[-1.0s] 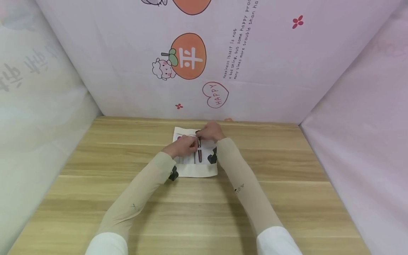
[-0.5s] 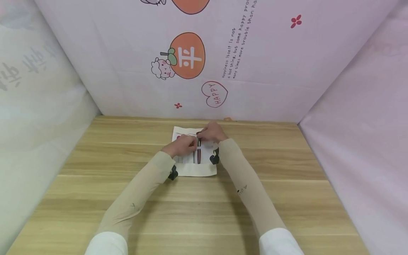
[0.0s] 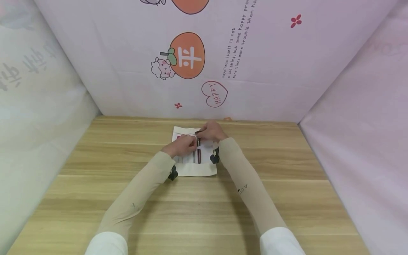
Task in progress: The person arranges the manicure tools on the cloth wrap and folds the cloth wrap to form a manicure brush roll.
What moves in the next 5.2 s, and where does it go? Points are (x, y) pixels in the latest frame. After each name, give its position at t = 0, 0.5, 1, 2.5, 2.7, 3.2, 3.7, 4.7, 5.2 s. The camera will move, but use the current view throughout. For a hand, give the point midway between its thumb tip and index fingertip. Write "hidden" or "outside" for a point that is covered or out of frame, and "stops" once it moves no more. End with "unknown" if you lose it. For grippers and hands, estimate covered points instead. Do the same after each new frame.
left hand: (199, 147) (199, 147) (200, 147) (172, 160) (172, 161) (174, 161) (180, 163) (171, 143) (174, 138)
right hand: (201, 136) (201, 140) (205, 144) (222, 165) (219, 168) (218, 170) (225, 164) (230, 167) (229, 165)

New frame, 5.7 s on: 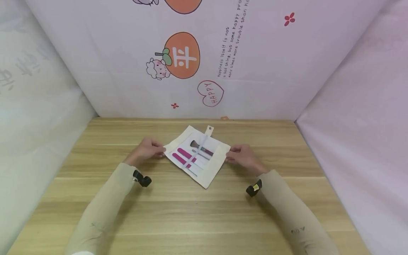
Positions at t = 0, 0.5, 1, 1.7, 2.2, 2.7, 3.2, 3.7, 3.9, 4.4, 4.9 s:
left hand: (169, 150) (173, 171) (177, 182) (179, 180) (179, 182) (179, 178) (178, 163) (181, 158) (187, 163) (187, 167) (183, 166)
right hand: (231, 155) (230, 144) (231, 147) (232, 172) (231, 179) (232, 173) (231, 160) (229, 158) (229, 157) (227, 161) (226, 163)

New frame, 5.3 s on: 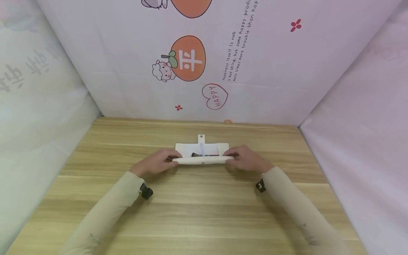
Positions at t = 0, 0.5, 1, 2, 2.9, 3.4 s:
left hand: (184, 163) (182, 151) (194, 148) (199, 154) stops
right hand: (228, 161) (228, 149) (229, 147) (209, 139) (206, 141) (206, 147)

